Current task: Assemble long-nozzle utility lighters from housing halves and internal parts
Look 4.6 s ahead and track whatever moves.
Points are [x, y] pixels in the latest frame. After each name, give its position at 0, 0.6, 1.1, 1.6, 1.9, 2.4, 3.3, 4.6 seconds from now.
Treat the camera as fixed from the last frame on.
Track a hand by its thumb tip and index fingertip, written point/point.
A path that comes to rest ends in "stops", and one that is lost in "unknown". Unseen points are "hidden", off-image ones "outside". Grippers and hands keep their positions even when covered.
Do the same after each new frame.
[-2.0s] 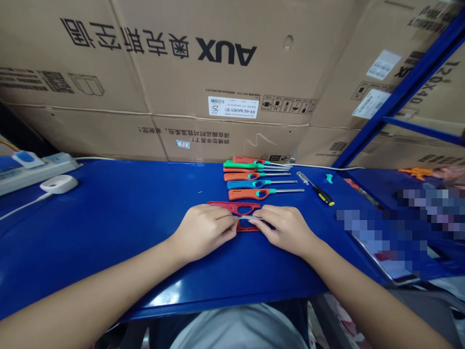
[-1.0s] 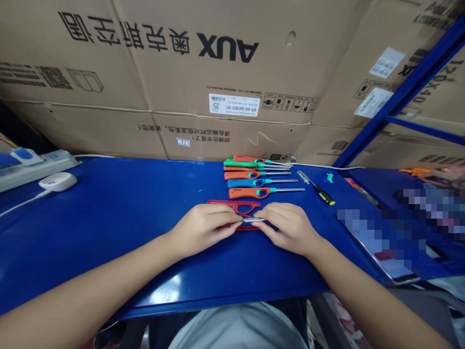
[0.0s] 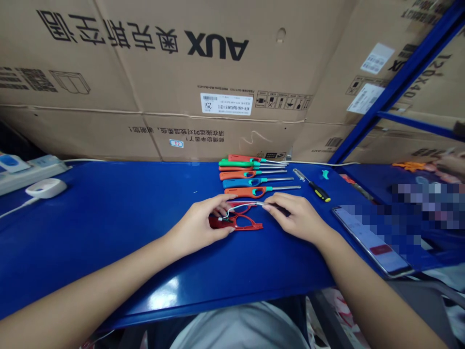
metal nozzle with teal collar and wires: [264, 205] [274, 216] [276, 224] [275, 225] [275, 224] [274, 222] stops
left hand: [233, 227]/[238, 199] [231, 213]/[235, 208] [234, 216]/[235, 215] [236, 223]/[236, 223] [237, 221]/[237, 219] [235, 225]/[236, 218] [233, 222]/[231, 219] [232, 218]/[239, 221]
right hand: [266, 207]/[264, 208] [265, 218]/[262, 218] [266, 230]/[266, 228] [265, 233]/[266, 234] [265, 231]/[266, 232] [268, 222]/[270, 226] [269, 220]/[269, 225] [267, 221]/[262, 221]

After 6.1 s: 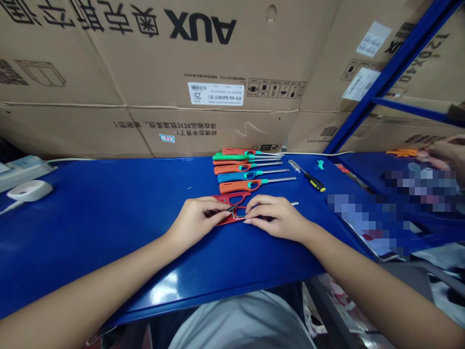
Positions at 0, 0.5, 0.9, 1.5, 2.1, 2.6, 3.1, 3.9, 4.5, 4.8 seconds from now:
red lighter housing half: [229, 218] [229, 219] [229, 220] [229, 224] [229, 225] [229, 226] stops
metal nozzle with teal collar and wires: [272, 210] [271, 212] [285, 209] [294, 217] [296, 217] [296, 215] [303, 220] hidden hidden hidden
left hand: [230, 212]/[233, 209] [230, 215]/[236, 213] [231, 216]/[237, 214] [227, 220]/[236, 213] [227, 221]/[235, 213] [230, 221]/[236, 214] [230, 222]/[237, 216] [232, 225]/[240, 222] stops
right hand: [248, 223]/[247, 224] [248, 215]/[245, 215] [241, 211]/[236, 211] [242, 216]/[237, 218] [244, 217]/[239, 222] [246, 216]/[241, 220] [245, 219]/[241, 224] [246, 223]/[242, 227] stops

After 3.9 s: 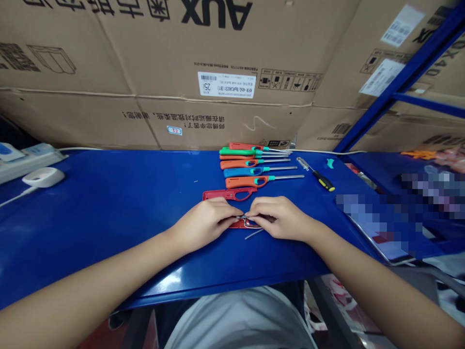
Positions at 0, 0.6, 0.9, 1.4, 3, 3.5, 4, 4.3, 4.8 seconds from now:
right hand: [252, 218]/[248, 222] [251, 219]/[246, 220] [249, 220]/[246, 220] [251, 218]/[250, 219] [251, 220]/[249, 223] [253, 214]/[249, 217] [257, 219]/[239, 223] [301, 162]/[304, 153] [321, 164]/[327, 161]

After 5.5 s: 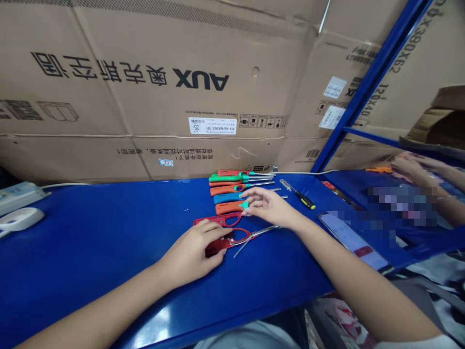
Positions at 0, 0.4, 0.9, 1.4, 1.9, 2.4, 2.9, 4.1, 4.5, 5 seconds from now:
metal nozzle with teal collar and wires: [265, 230] [265, 230] [265, 230] [270, 227] [276, 224] [282, 221] [274, 217] [264, 232] stops
teal plastic trigger: [246, 205] [229, 231] [229, 234] [235, 233] [233, 237] [231, 237] [229, 238] [234, 236] stops
left hand: [224, 249]/[236, 232] [226, 233]/[224, 237] [226, 230]/[226, 239] [227, 247]/[231, 239] [226, 247]/[231, 233] [227, 248]/[231, 238] [226, 247]/[232, 234] [224, 243]/[231, 227] [221, 245]/[236, 234] [224, 245]/[235, 235]
right hand: [245, 213]/[243, 199] [231, 229]/[225, 228] [230, 235]/[233, 231] [244, 234]/[246, 238] [242, 237]/[243, 241] [239, 238]/[241, 240] [234, 242]/[238, 237] [277, 186]/[274, 183] [284, 190]/[281, 189] [288, 193]/[285, 190]

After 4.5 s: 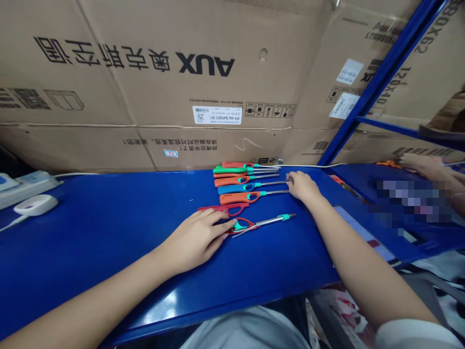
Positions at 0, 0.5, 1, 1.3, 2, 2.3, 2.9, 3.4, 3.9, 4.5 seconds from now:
clear gas cartridge: [289, 179] [285, 180] [269, 171] [233, 205] [216, 220] [218, 221] [219, 223] [224, 238] [222, 221] [216, 221]
left hand: [225, 234]/[239, 224] [227, 234]/[238, 225] [226, 225]/[236, 208] [225, 219]/[233, 195] [225, 227]/[224, 228] [227, 229]/[231, 221] [225, 230]/[231, 224] [222, 238]/[241, 233] [231, 230]/[234, 221] [224, 222]/[215, 231]
right hand: [288, 182]/[286, 181] [292, 185]/[290, 182] [272, 174]/[271, 172] [246, 207]/[242, 203] [244, 230]/[240, 228] [243, 228]/[241, 227] [241, 227]/[241, 227] [248, 228]/[241, 230] [246, 234]/[240, 232] [236, 229]/[241, 224]

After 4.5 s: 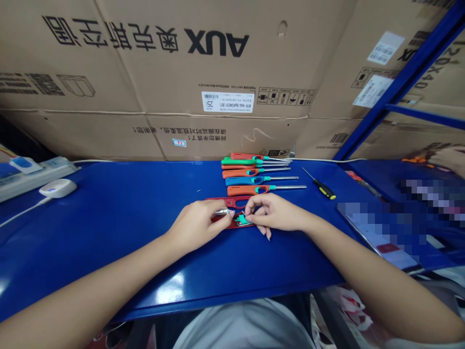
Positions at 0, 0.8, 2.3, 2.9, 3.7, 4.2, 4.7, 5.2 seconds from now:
clear gas cartridge: [223, 212] [225, 222] stops
left hand: [231, 214]/[222, 222] [231, 223]/[220, 232] [231, 226]/[222, 229] stops
right hand: [243, 222]/[249, 217] [240, 224]/[243, 225] [241, 225]/[241, 227] [241, 225]/[241, 227] [241, 224]/[240, 228] [240, 224]/[241, 228] [240, 225]/[241, 229] [242, 222]/[239, 225]

